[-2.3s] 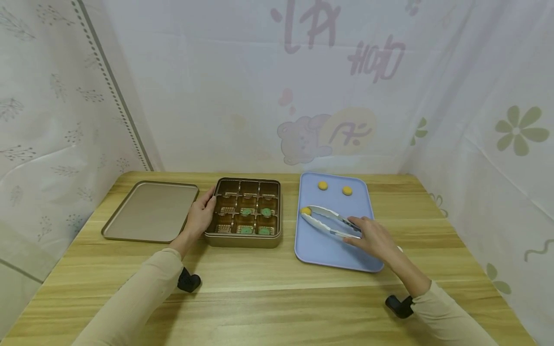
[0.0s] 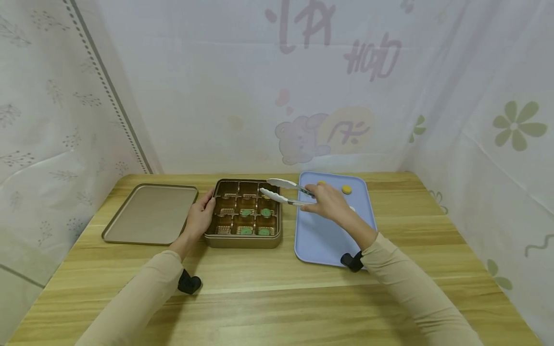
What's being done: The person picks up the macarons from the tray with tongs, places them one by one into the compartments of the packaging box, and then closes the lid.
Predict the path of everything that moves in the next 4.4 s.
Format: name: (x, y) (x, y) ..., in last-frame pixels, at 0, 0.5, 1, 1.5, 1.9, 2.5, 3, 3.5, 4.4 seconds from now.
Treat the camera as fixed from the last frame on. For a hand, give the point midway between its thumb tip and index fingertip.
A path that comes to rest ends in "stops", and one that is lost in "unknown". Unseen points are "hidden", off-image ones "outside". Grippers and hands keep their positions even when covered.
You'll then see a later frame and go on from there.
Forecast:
white-tipped metal tongs: (303, 196) (325, 200) (364, 208) (382, 211) stops
right hand: (296, 199) (314, 202) (357, 209) (375, 212) stops

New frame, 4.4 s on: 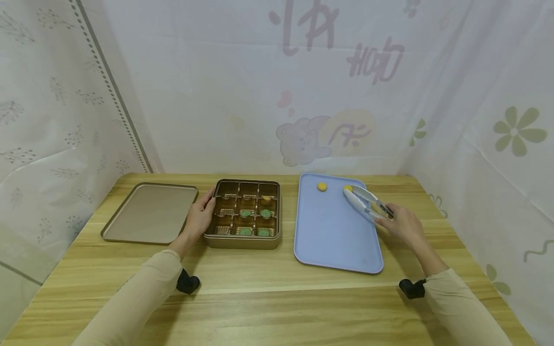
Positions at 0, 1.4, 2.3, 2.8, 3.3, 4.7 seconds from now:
white-tipped metal tongs: (382, 211) (298, 195) (288, 195) (287, 195) (287, 196) (354, 202)
yellow macaron: (349, 188) (256, 181) (248, 186) (247, 185) (249, 196) (249, 196)
right hand: (375, 217) (288, 198) (279, 201) (277, 200) (277, 198) (346, 204)

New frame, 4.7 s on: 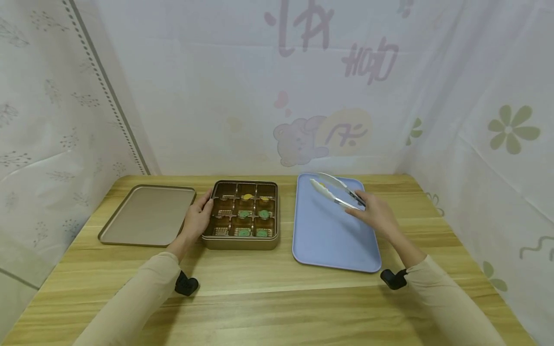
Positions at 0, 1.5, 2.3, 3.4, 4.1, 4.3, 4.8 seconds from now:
white-tipped metal tongs: (351, 201) (352, 204) (352, 203) (354, 204) (343, 196) (334, 194) (309, 189)
yellow macaron: (320, 185) (320, 185) (320, 185) (321, 184) (306, 176) (296, 174) (268, 171)
right hand: (344, 203) (346, 206) (346, 206) (347, 204) (334, 199) (325, 197) (299, 193)

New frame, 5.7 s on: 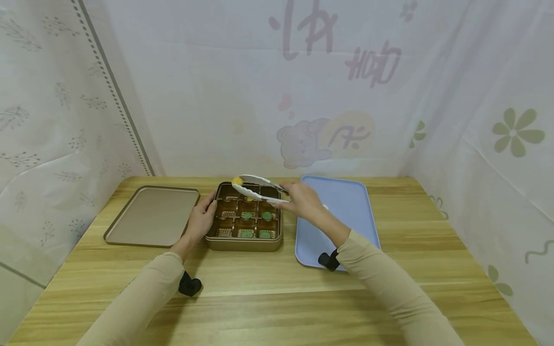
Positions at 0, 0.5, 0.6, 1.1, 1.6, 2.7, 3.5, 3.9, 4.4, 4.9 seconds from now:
white-tipped metal tongs: (277, 194) (269, 195) (267, 194) (264, 194) (264, 193) (294, 193) (392, 205) (415, 220) (420, 225) (421, 230)
yellow macaron: (237, 181) (231, 186) (229, 186) (228, 188) (228, 187) (229, 199) stops
right hand: (269, 198) (261, 199) (260, 199) (258, 201) (258, 201) (283, 198) (383, 208) (409, 226) (413, 232) (413, 238)

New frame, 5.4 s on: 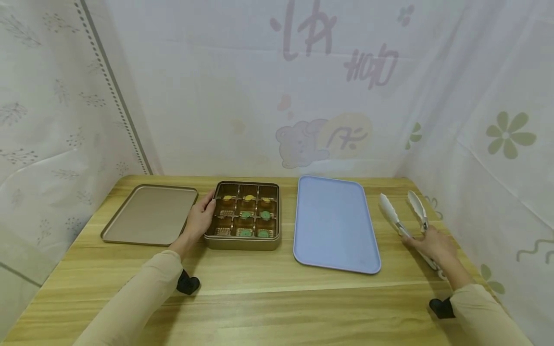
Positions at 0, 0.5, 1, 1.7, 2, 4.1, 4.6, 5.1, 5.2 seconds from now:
square gold metal lid: (151, 213) (151, 213) (151, 213) (151, 213) (151, 213) (143, 218) (136, 209) (176, 197) (186, 196)
left hand: (205, 195) (206, 194) (196, 195) (108, 205) (97, 208) unknown
right hand: (411, 239) (399, 208) (271, 226) (183, 247) (171, 234) (172, 220) (171, 214) (213, 202) (223, 200)

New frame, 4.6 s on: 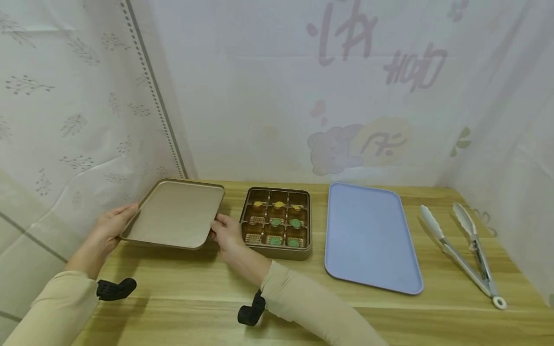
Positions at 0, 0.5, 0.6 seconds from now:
square gold metal lid: (174, 213) (211, 203) (220, 202)
right hand: (205, 219) (245, 209) (255, 207)

